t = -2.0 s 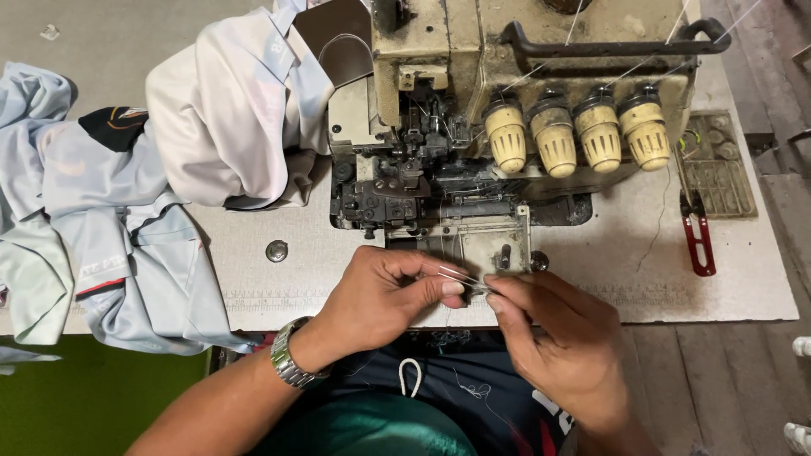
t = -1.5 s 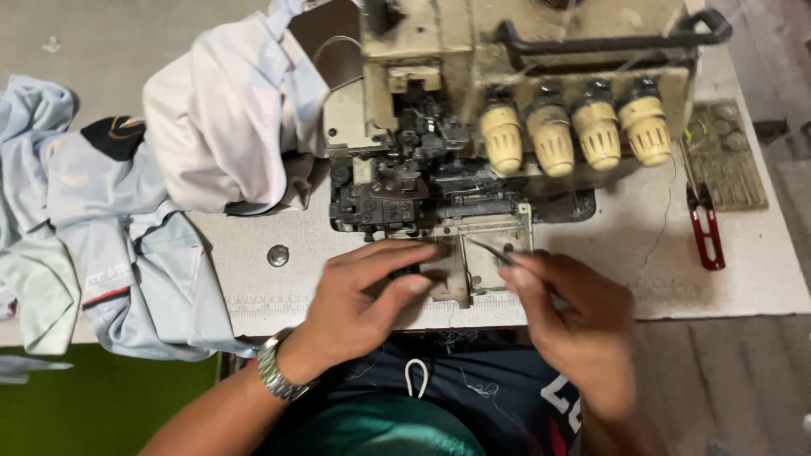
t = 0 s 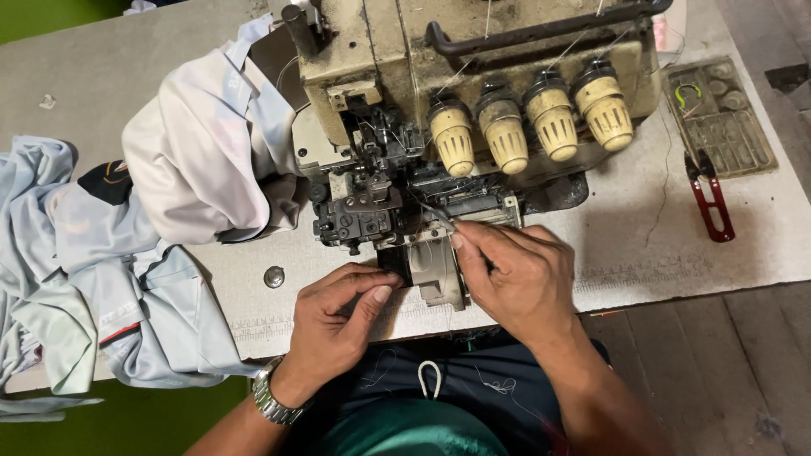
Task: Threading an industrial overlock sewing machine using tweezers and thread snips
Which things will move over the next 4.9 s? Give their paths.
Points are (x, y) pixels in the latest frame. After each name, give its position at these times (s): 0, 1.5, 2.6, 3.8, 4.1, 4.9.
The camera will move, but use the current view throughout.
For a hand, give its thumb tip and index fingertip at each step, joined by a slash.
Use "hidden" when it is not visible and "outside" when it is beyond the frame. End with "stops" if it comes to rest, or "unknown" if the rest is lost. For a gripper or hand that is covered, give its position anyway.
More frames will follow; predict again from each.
metal tweezers: (444, 220) (439, 216) (433, 211) (512, 297) (476, 300) (452, 291)
left hand: (388, 288)/(399, 279) (388, 292)/(399, 282) (383, 294)/(395, 283) (443, 326)/(453, 325) (436, 290)/(444, 292) (436, 289)/(444, 286)
right hand: (459, 236)/(458, 226) (448, 231)/(451, 216) (442, 223)/(446, 212) (522, 318)/(510, 299) (489, 323)/(487, 307) (466, 310)/(459, 296)

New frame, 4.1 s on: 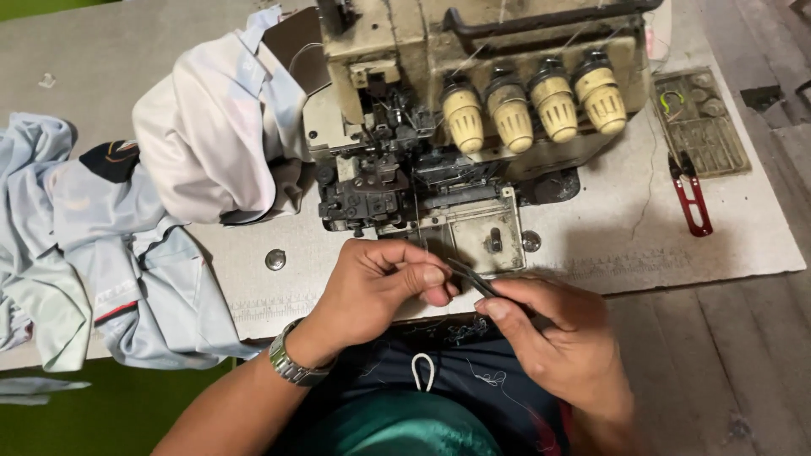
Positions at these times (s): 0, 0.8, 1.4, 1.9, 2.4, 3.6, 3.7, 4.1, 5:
metal tweezers: (479, 282) (457, 273) (437, 199) (432, 191) (437, 191) (438, 189) (438, 188) (437, 189) (428, 185)
left hand: (441, 273)/(448, 276) (439, 274)/(447, 272) (387, 274)/(398, 256) (394, 274)/(405, 266) (394, 275)/(405, 268) (393, 277)/(403, 270) (393, 277)/(405, 269) (392, 278)/(403, 271) (386, 287)/(400, 281)
right hand: (491, 304)/(489, 289) (470, 291)/(463, 278) (448, 220)/(443, 215) (438, 211)/(430, 215) (442, 209)/(433, 214) (447, 203)/(437, 212) (447, 202)/(436, 211) (445, 204)/(436, 207) (435, 205)/(433, 195)

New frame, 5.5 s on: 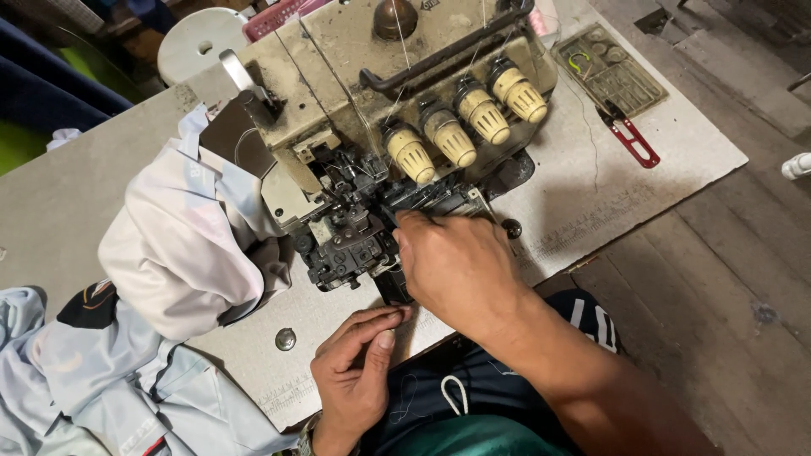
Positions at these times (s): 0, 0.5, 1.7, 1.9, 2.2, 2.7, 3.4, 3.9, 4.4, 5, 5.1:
right hand: (404, 236)/(407, 234) (401, 239)/(403, 219) (400, 232)/(401, 223) (403, 234)/(403, 221) (404, 238)/(407, 218) (398, 232)/(403, 222) (404, 239)/(407, 222) (398, 238)/(405, 226) (403, 245)/(401, 225) stops

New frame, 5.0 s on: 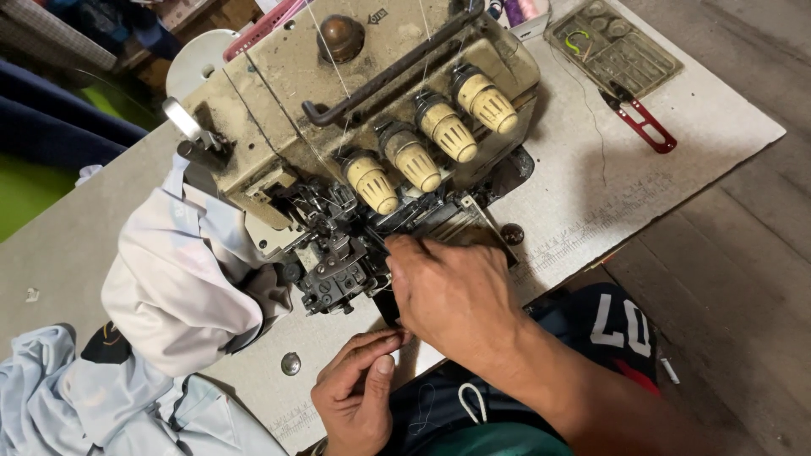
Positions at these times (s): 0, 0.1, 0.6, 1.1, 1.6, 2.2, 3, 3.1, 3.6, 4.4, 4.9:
metal tweezers: (379, 241) (378, 239) (378, 238) (378, 240) (379, 241) (381, 242) (379, 239) (378, 239) (377, 236) (402, 259) (385, 254)
right hand: (390, 259)/(391, 240) (392, 259)/(389, 240) (393, 257)/(388, 234) (394, 262)/(391, 237) (395, 262)/(392, 237) (391, 263)/(397, 241) (391, 260)/(398, 242) (391, 259)/(397, 243) (394, 253)/(402, 248) (404, 278)/(406, 252) (387, 272)/(391, 249)

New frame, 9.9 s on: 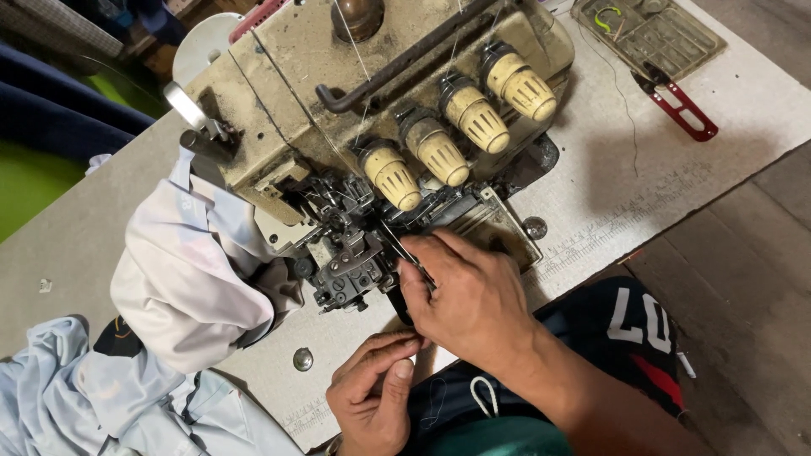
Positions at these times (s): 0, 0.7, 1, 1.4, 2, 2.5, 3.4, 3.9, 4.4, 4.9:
metal tweezers: (402, 250) (394, 235) (404, 244) (423, 300) (475, 289) (500, 278) (534, 391) outside outside (542, 455)
thin white thread: hidden hidden hidden (402, 284) (450, 265) (460, 272) (488, 348) (495, 354) (505, 445) (500, 424)
left hand: (407, 358)/(417, 343) (406, 362)/(418, 345) (408, 362)/(419, 348) (405, 359)/(404, 339) (403, 335)/(396, 323) (451, 401)/(470, 398) outside outside (511, 415)/(489, 395) (489, 379)/(489, 371)
right hand: (401, 262)/(405, 236) (400, 252)/(401, 238) (422, 268)/(414, 253) (442, 314)/(432, 302) (488, 312)/(477, 299) (509, 297)/(486, 300) (524, 410)/(535, 430) outside outside outside

